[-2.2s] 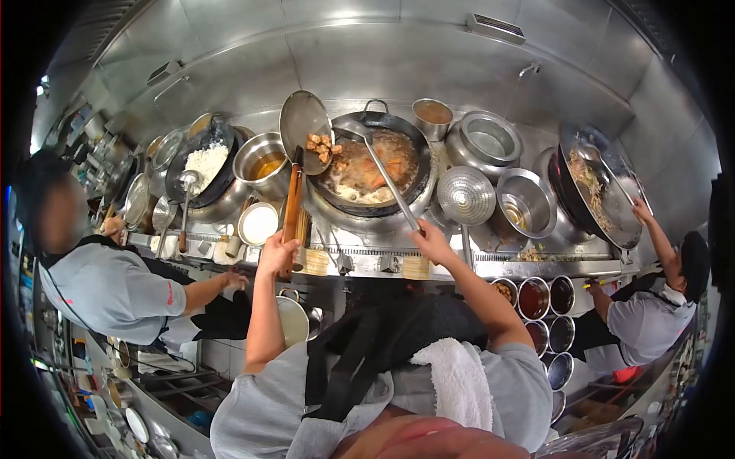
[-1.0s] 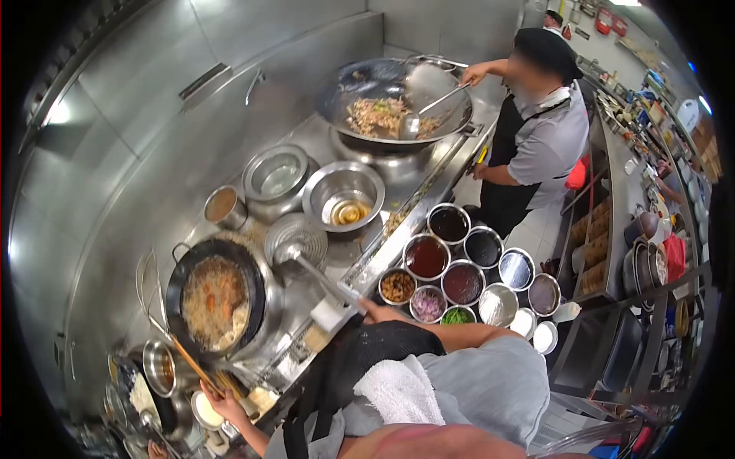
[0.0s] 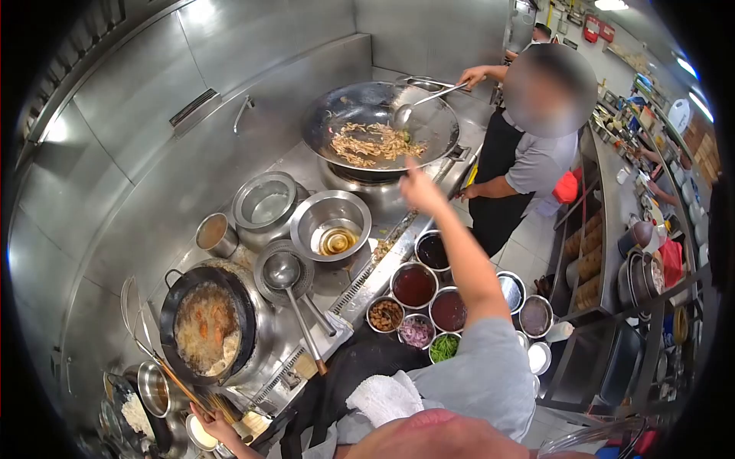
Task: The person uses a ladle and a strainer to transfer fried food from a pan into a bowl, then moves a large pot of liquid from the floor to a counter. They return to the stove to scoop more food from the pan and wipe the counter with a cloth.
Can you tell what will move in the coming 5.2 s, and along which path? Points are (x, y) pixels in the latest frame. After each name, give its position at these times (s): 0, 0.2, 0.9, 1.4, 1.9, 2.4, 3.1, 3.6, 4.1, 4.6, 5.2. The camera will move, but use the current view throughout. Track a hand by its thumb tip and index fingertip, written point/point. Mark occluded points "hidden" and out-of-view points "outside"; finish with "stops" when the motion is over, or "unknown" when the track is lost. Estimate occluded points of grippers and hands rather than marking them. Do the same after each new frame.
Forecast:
wire mesh strainer with wooden handle: (141, 327) (137, 329) (136, 346) (140, 345) (171, 348) (192, 340) stops
left hand: (218, 413)/(191, 402) (219, 416)/(192, 407) (216, 440)/(188, 431) (212, 443)/(186, 432) (208, 438)/(188, 424) (224, 436)/(202, 420) (208, 430)/(192, 426) (201, 431)/(183, 421) (200, 439)/(186, 431) (199, 451)/(192, 445) (192, 455)/(186, 448)
right hand: (400, 187)/(404, 165) (420, 133)/(426, 113) unknown

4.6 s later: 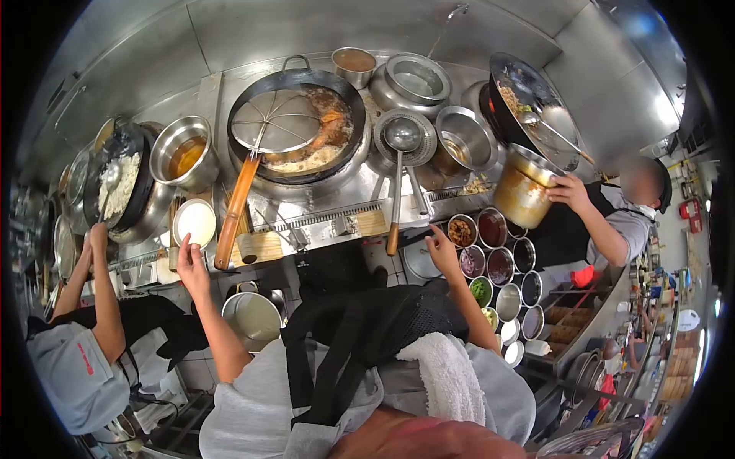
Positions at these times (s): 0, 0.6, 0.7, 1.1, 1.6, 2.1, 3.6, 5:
wire mesh strainer with wooden handle: (270, 126) (270, 126) (270, 126) (270, 126) (270, 126) (271, 130) (234, 113) (260, 122)
long steel ladle: (397, 189) (397, 189) (397, 189) (397, 189) (400, 185) (398, 139) (345, 145) (360, 148)
left hand: (193, 245)/(188, 233) (188, 244)/(183, 232) (190, 245)/(185, 232) (193, 247)/(187, 236) (201, 237)/(194, 226) (238, 237)/(219, 215) (247, 233)/(244, 235) (277, 223)/(274, 224)
right hand: (426, 238)/(431, 225) (416, 236)/(415, 230) (417, 236)/(414, 230) (418, 230)/(414, 232) (395, 222)/(389, 228) (394, 211)/(392, 205) (375, 199)/(374, 196) (393, 214)/(390, 210)

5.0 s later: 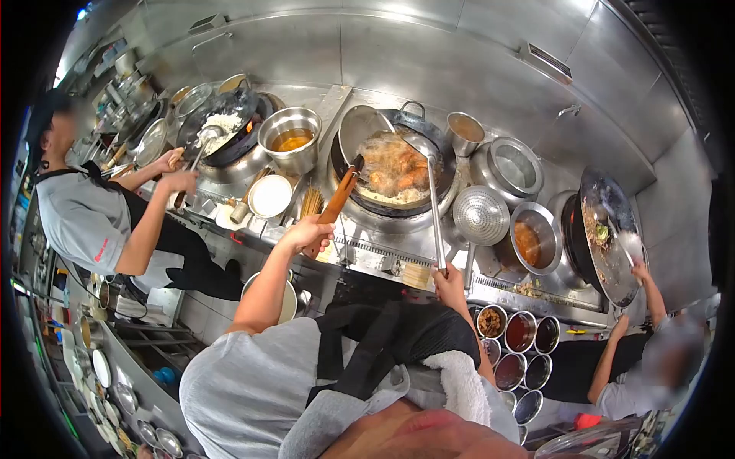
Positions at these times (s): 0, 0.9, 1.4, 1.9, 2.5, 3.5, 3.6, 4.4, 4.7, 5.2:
wire mesh strainer with wooden handle: (363, 143) (346, 142) (349, 134) (347, 121) (347, 125) (371, 152) (368, 157) (337, 137) (338, 129) (457, 165)
long steel ladle: (434, 204) (420, 205) (393, 203) (431, 195) (443, 202) (434, 210) (435, 212) (438, 205) (459, 206) (491, 230)
small fried meat pieces: hidden (368, 158) (366, 161) hidden hidden (381, 154) (381, 156) (360, 146) (364, 134) (469, 179)
left hand: (335, 226)/(332, 227) (318, 245)/(313, 242) (315, 239)/(312, 235) (314, 223)/(310, 209) (313, 230)/(312, 215) (345, 238)/(347, 234) (341, 239)/(346, 235) (308, 232)/(307, 228) (303, 226)/(306, 218) (383, 250)/(381, 245)
right hand: (434, 272)/(434, 267) (427, 274)/(425, 273) (404, 267)/(403, 265) (427, 265)/(428, 265) (454, 260)/(460, 256) (436, 280)/(438, 278) (435, 280)/(436, 276) (445, 266)/(452, 261) (446, 272)/(447, 270) (465, 280)/(464, 276)

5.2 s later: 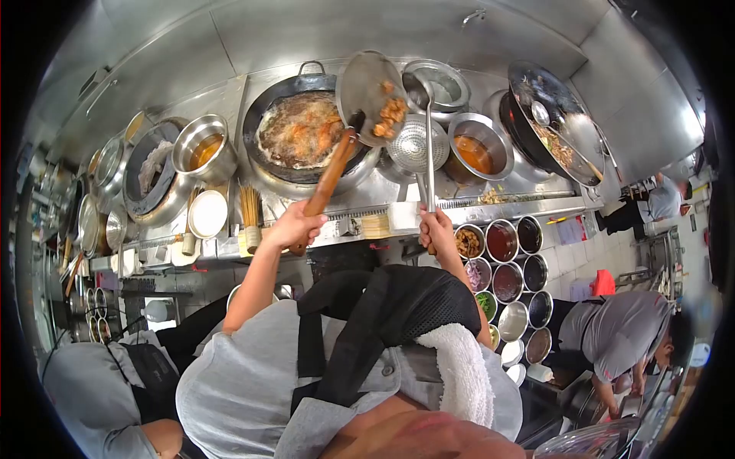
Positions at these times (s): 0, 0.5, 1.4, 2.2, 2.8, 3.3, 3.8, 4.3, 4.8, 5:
wire mesh strainer with wooden handle: (369, 104) (357, 69) (246, 154) (229, 141) (395, 108) (301, 71) (264, 103) (265, 114) (239, 105) (284, 89)
long steel ladle: (430, 155) (428, 157) (339, 175) (361, 142) (428, 166) (405, 140) (348, 124) (347, 121) (385, 135) (411, 137)
small fried meat pieces: (389, 114) (417, 154) stops
left hand: (326, 219)/(323, 214) (322, 200)/(312, 180) (300, 227)/(299, 231) (258, 247)/(254, 242) (343, 220)/(340, 197) (290, 202)/(278, 181) (264, 208)/(263, 199) (268, 202)/(267, 202) (237, 210)/(235, 206) (260, 206)/(258, 199)
right hand: (423, 214)/(420, 210) (425, 219)/(424, 217) (376, 217)/(371, 221) (388, 206)/(385, 201) (423, 222)/(422, 218) (414, 200)/(411, 197) (360, 156)/(364, 159) (366, 159)/(365, 158) (399, 183)/(396, 179) (418, 193)/(413, 187)

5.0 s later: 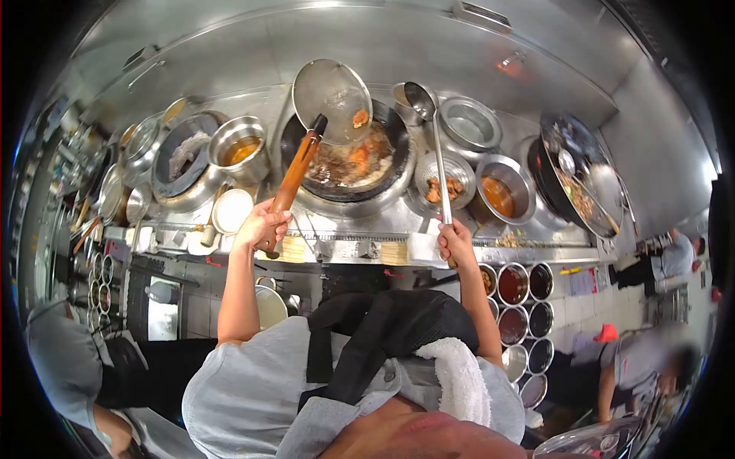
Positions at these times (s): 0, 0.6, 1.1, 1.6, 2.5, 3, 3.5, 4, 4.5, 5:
wire mesh strainer with wooden handle: (330, 107) (458, 119) (433, 82) (299, 104) (187, 173) (182, 166) (192, 154) (210, 146) (283, 117) (332, 118)
long steel ladle: (441, 172) (473, 212) (484, 127) (397, 160) (340, 181) (366, 195) (363, 193) (364, 169) (398, 184) (438, 224)
left hand: (290, 213)/(288, 207) (373, 212)/(374, 198) (352, 172)/(350, 152) (305, 235)/(294, 216) (280, 255)/(272, 237) (271, 248)/(267, 231) (273, 253)/(268, 234) (274, 255)/(270, 237) (284, 246)/(283, 239) (289, 231)/(284, 206)
right hand: (440, 226)/(436, 220) (462, 263)/(460, 262) (495, 175)/(498, 168) (408, 203)/(407, 203) (366, 192)/(356, 198) (394, 236)/(391, 238) (378, 224)/(374, 229) (376, 223)/(378, 224) (396, 239)/(400, 234) (416, 266)/(428, 264)

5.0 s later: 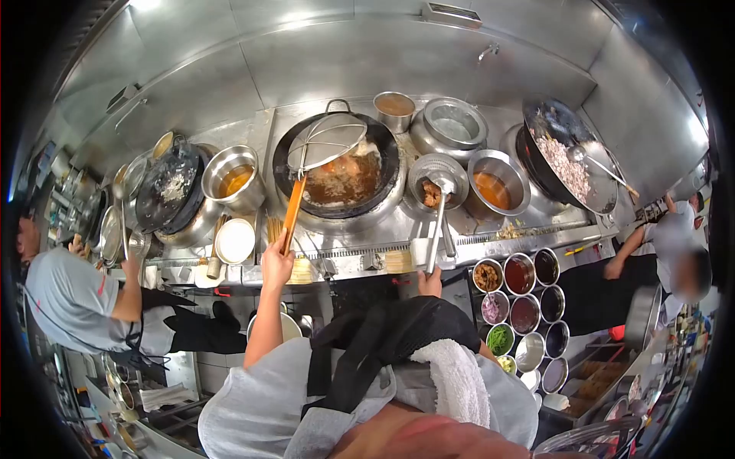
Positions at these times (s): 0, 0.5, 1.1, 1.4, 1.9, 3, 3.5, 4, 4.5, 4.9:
wire mesh strainer with wooden handle: (323, 145) (414, 164) (414, 150) (383, 148) (323, 137) (322, 168) (318, 155) (314, 130) (266, 130) (220, 158)
long steel ladle: (438, 227) (473, 215) (473, 215) (473, 215) (446, 206) (394, 191) (398, 185) (407, 178) (366, 178) (342, 199)
left hand: (293, 254)/(285, 231) (304, 250)/(294, 226) (285, 248)/(275, 231) (301, 257)/(290, 237) (297, 250)/(288, 235) (321, 237)/(325, 236) (319, 244)/(316, 244) (283, 245)/(282, 241) (272, 244)/(263, 229) (270, 255)/(262, 241)
right hand: (422, 271)/(434, 268) (437, 252)/(411, 244) (459, 240)/(420, 247) (428, 273)/(437, 278) (426, 246)/(428, 243) (409, 237)/(410, 240) (418, 235)/(418, 236) (414, 237)/(412, 238) (383, 221)/(389, 226) (388, 237)/(387, 239)

